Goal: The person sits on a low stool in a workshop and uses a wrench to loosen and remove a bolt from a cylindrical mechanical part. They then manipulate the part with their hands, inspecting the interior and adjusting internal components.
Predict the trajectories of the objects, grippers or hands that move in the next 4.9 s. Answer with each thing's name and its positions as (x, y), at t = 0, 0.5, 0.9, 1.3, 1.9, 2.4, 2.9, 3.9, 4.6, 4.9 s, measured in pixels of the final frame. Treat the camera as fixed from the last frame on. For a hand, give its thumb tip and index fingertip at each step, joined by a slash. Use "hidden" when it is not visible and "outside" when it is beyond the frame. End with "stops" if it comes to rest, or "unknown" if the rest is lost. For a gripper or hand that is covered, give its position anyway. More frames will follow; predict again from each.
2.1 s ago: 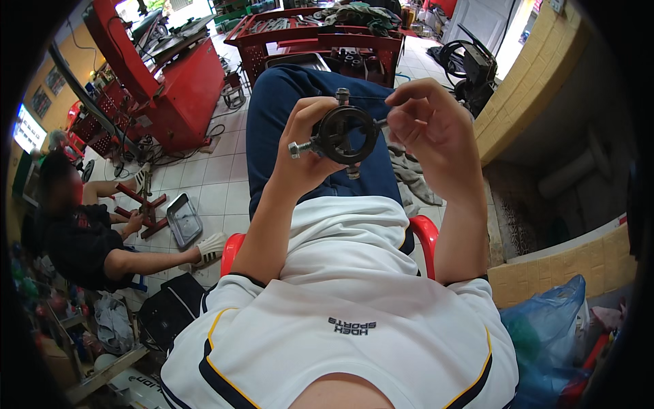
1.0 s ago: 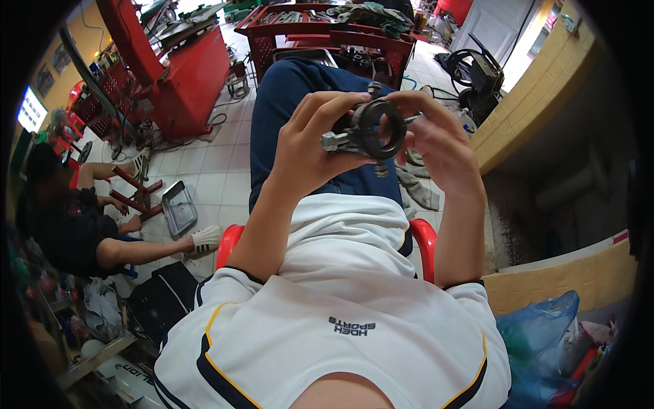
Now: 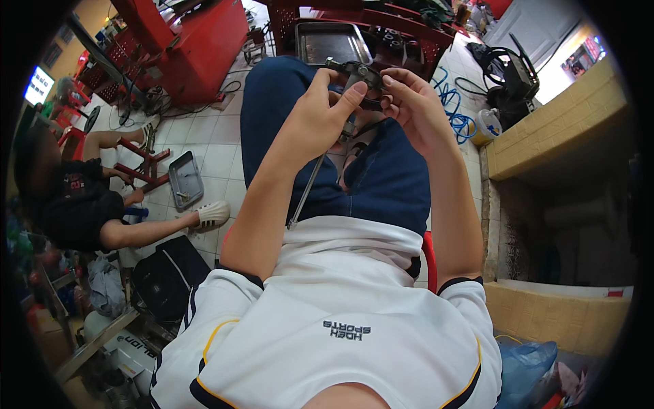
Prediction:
metal ring puller with bolts and long rod: (358, 81) (339, 71) (349, 56) (347, 43) (332, 48) (331, 50) (330, 52) stops
left hand: (362, 85)/(345, 88) (356, 84)/(354, 81) (360, 63)/(359, 62) (354, 49)/(352, 48) (338, 55)/(338, 53) (337, 57)/(337, 54) (336, 59)/(336, 57) (336, 59)/(330, 64) stops
right hand: (389, 77)/(382, 76) (359, 65)/(355, 67) (363, 51)/(360, 54) (361, 41)/(359, 45) (349, 52)/(350, 54) (351, 50)/(353, 51) (352, 54)/(353, 53) (348, 59)/(348, 59) (348, 52)/(350, 49) (348, 53)/(349, 50)

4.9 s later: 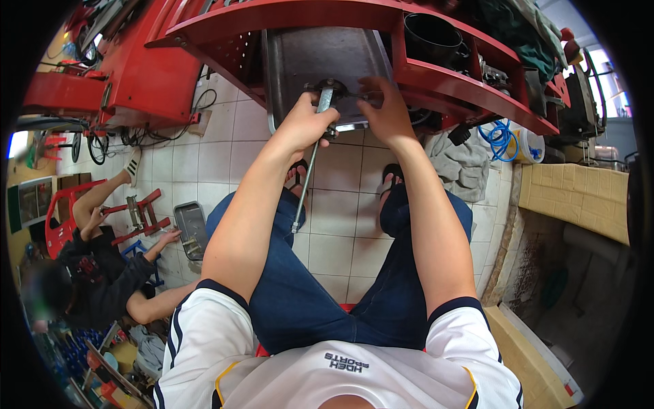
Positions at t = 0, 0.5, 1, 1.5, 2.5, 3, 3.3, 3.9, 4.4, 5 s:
metal ring puller with bolts and long rod: (327, 94) (327, 95) (328, 97) (330, 97) (315, 90) (299, 85) (328, 88) (338, 95) (338, 101) (338, 112)
small dark bolt: hidden hidden hidden hidden hidden (367, 88) (365, 86) (361, 82) (357, 78) (357, 78)
left hand: (336, 113)/(322, 101) (335, 113)/(323, 103) (336, 115)/(324, 104) (337, 116)/(323, 103) (325, 107)/(308, 98) (310, 102)/(299, 97) (326, 114)/(317, 87) (347, 123)/(327, 96) (341, 120)/(321, 94) (336, 133)/(319, 103)
right hand: (360, 92)/(363, 79) (356, 95)/(363, 87) (358, 96)/(361, 90) (356, 96)/(364, 84) (370, 100)/(368, 94) (374, 86)/(371, 81) (360, 79)/(353, 87) (359, 102)/(354, 119) (357, 117)/(356, 112) (364, 116)/(358, 120)

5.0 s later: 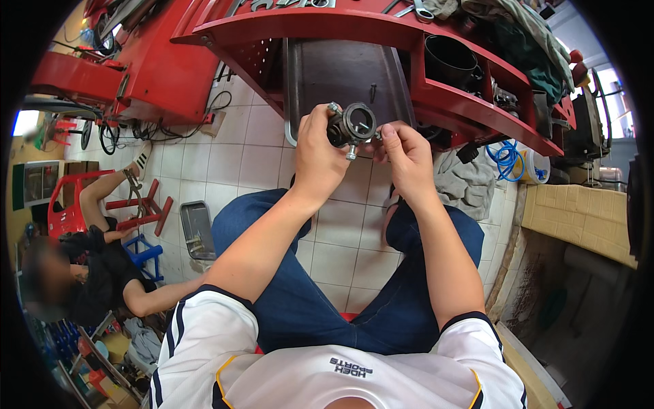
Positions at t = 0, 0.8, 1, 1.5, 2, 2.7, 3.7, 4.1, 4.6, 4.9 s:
metal ring puller with bolts and long rod: (355, 124) (354, 132) (360, 135) (358, 133) (359, 133) (356, 129) (346, 105) (352, 107) (356, 110) (357, 110)
left hand: (351, 144)/(338, 114) (343, 149)/(337, 120) (346, 151)/(342, 123) (344, 149)/(340, 120) (346, 151)/(341, 120) (345, 148)/(338, 118) (349, 129)/(334, 107) (352, 134)/(348, 116) (355, 137)/(355, 121) (354, 137)/(355, 121)
right hand: (380, 130)/(373, 134) (404, 122)/(367, 142) (400, 122)/(370, 150) (378, 146)/(382, 141) (389, 123)/(372, 155) (388, 122)/(367, 136) (371, 103)/(372, 100) (370, 108)/(359, 119) (370, 121)/(368, 122) (365, 123)/(370, 117)

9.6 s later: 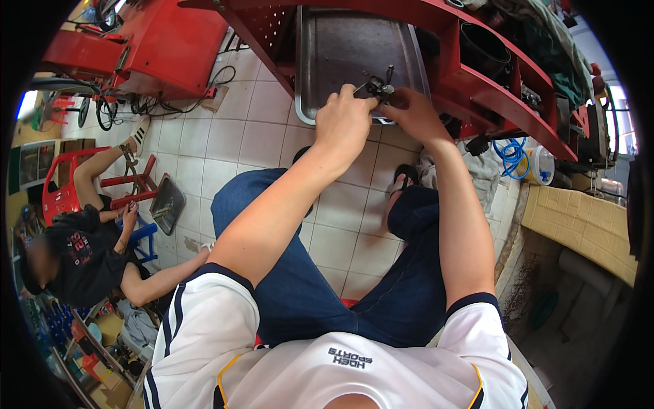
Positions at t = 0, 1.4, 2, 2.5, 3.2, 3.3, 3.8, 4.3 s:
left hand: (366, 117)/(373, 100) (364, 114)/(369, 96) (361, 114)/(368, 97) (353, 113)/(358, 97) (353, 115)/(357, 97) (355, 114)/(359, 96) stops
right hand: (381, 106)/(386, 97) (378, 102)/(385, 92) (385, 105)/(392, 100) (388, 93)/(388, 93) stops

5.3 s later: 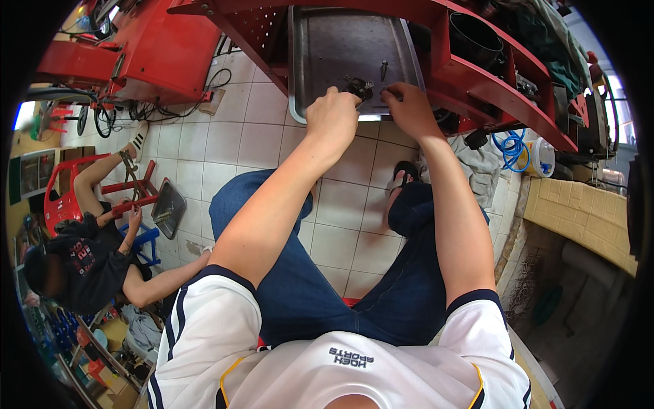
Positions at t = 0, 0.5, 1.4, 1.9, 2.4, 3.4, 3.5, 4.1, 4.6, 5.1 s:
metal ring puller with bolts and long rod: (358, 88) (363, 89) (336, 77) (341, 78) (366, 86) (375, 107) (374, 106) (372, 114) (371, 117) (367, 118)
thin hex key wrench: hidden hidden hidden hidden hidden hidden hidden hidden (386, 98) (405, 111)
left hand: (356, 116)/(356, 101) (359, 114)/(352, 97) (343, 99)/(322, 89) (344, 103)/(323, 87) (363, 109)/(355, 75) (396, 131)/(380, 110) (393, 130)/(377, 111) (373, 134)/(366, 111) (368, 139)/(366, 118) (367, 140)/(364, 120)
right hand: (384, 93)/(385, 91) (386, 91)/(385, 92) (372, 105)/(362, 99) (385, 91)/(375, 86) (382, 81)/(385, 105) (399, 84)/(388, 98) (395, 86)/(385, 97) (403, 83)/(390, 77) (390, 103)/(383, 94) (403, 104)/(395, 91)

